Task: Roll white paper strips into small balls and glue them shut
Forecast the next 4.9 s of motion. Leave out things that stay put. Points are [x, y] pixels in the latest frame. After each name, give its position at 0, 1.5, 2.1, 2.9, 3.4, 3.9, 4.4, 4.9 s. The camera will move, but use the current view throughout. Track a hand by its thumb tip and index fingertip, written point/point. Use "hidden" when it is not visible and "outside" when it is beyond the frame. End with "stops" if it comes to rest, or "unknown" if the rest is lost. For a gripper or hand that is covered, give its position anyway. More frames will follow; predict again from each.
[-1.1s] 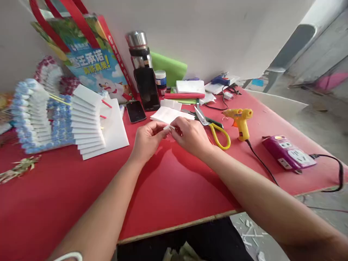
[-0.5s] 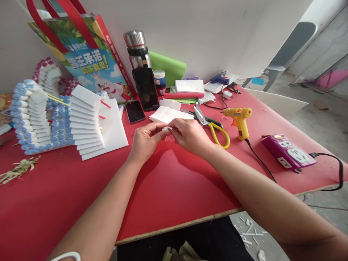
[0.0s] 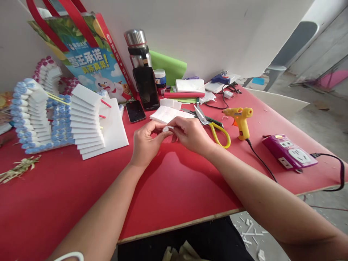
left hand: [172, 131]/[167, 129] [174, 133]/[172, 130] [176, 136]/[174, 132] [175, 134]/[172, 132] [171, 131]/[172, 126] [169, 127]/[169, 127] [166, 127]/[169, 127] [163, 125]/[166, 126]
right hand: [174, 130]/[168, 132] [171, 121]/[174, 129] [174, 133]/[174, 135] [172, 133]/[173, 136] [172, 128]/[175, 130] [180, 113]/[187, 123] [242, 138]/[250, 140] [234, 122]/[234, 126]

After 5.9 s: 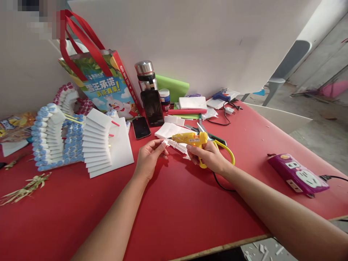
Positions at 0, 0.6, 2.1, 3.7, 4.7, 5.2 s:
small rolled white paper ball: [166, 142] [167, 143] [167, 142] [169, 143] [171, 145] [174, 147]
yellow hot glue gun: [194, 141] [192, 143] [197, 141] [196, 142] [238, 136] [237, 140]
left hand: [167, 143]/[166, 142] [168, 144]/[169, 142] [168, 144]/[169, 142] [170, 145]/[171, 143] [172, 148]/[173, 145] [174, 150]/[175, 147]
right hand: [187, 146]/[194, 160] [185, 148]/[197, 163] [189, 147]/[201, 162] [188, 147]/[201, 162] [227, 138]/[237, 148] [190, 139]/[184, 140]

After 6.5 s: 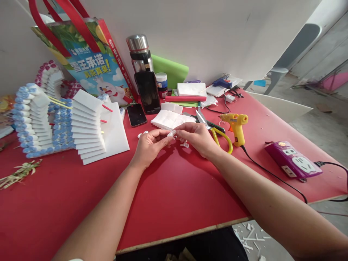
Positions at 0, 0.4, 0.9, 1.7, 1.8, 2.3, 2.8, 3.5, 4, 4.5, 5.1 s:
left hand: [174, 137]/[174, 134] [174, 137]/[174, 134] [173, 134]/[174, 133] [173, 135]/[169, 136] [173, 135]/[169, 136] [172, 136]/[170, 134] [169, 133]/[168, 131] [172, 135]/[167, 132] [173, 136]/[168, 135] [174, 136]/[168, 134] [174, 137]/[167, 130]
right hand: [177, 133]/[175, 134] [177, 133]/[175, 134] [178, 133]/[174, 136] [181, 137]/[170, 138] [182, 137]/[171, 139] [183, 141]/[169, 136] [184, 139]/[172, 119] [185, 141]/[170, 122] [183, 142]/[168, 123] [186, 136]/[175, 115] [185, 138]/[171, 118]

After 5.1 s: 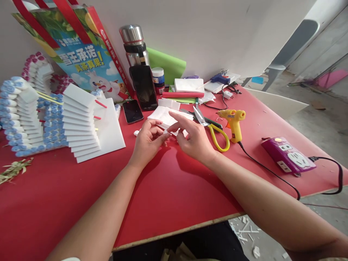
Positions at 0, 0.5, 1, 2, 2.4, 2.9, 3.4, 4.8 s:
small rolled white paper ball: [166, 132] [167, 133] [166, 132] [163, 134] [164, 133] [165, 134] [165, 134] [167, 145]
left hand: [171, 133]/[163, 127] [172, 135]/[165, 118] [171, 134]/[164, 115] [170, 135]/[158, 110] [170, 136]/[159, 110] [171, 136]/[158, 111] [171, 136]/[159, 113] [168, 143]/[176, 129]
right hand: [182, 135]/[168, 114] [181, 135]/[168, 114] [181, 135]/[169, 114] [181, 135]/[169, 115] [180, 137]/[167, 115] [178, 138]/[167, 117] [179, 138]/[167, 118] [176, 122]/[178, 128]

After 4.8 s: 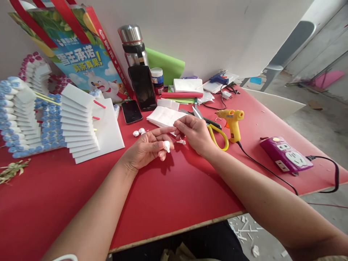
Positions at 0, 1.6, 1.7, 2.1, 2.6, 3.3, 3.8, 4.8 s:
small rolled white paper ball: [166, 146] [166, 131] [167, 131] [169, 132] [170, 132] [170, 131] [172, 134] [166, 130]
scissors with red and yellow handles: [206, 126] [206, 134] [204, 137] [193, 150] [192, 150] [192, 151] [196, 147] [202, 133]
left hand: [168, 143]/[175, 130] [163, 134]/[163, 127] [165, 134]/[165, 127] [167, 135]/[167, 129] [169, 135]/[169, 130] [170, 135]/[171, 131] [170, 136]/[170, 130] [163, 131]/[166, 121]
right hand: [175, 122]/[178, 129] [202, 139]/[204, 130] unknown

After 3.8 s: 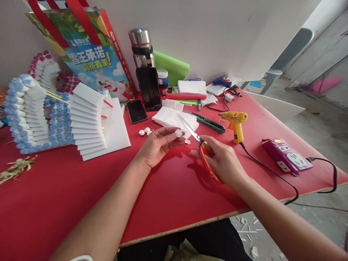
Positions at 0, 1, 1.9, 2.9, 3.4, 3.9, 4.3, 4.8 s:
small rolled white paper ball: [179, 133] [173, 129] [170, 129] [171, 130] [170, 131] [157, 131] stops
scissors with red and yellow handles: [202, 146] [207, 133] [210, 131] stops
left hand: [178, 134]/[178, 130] [171, 130]/[173, 121] [171, 127]/[172, 125] [173, 128]/[174, 129] [172, 127]/[173, 129] [158, 129]/[159, 132] [153, 128]/[154, 126] [152, 129]/[157, 127]
right hand: [195, 151]/[198, 142] [199, 131]/[207, 134] [175, 121]/[177, 126] [173, 128]/[175, 128] [177, 121]/[182, 127] [185, 121]/[185, 119] [190, 119]/[188, 116] [186, 118]/[184, 118]

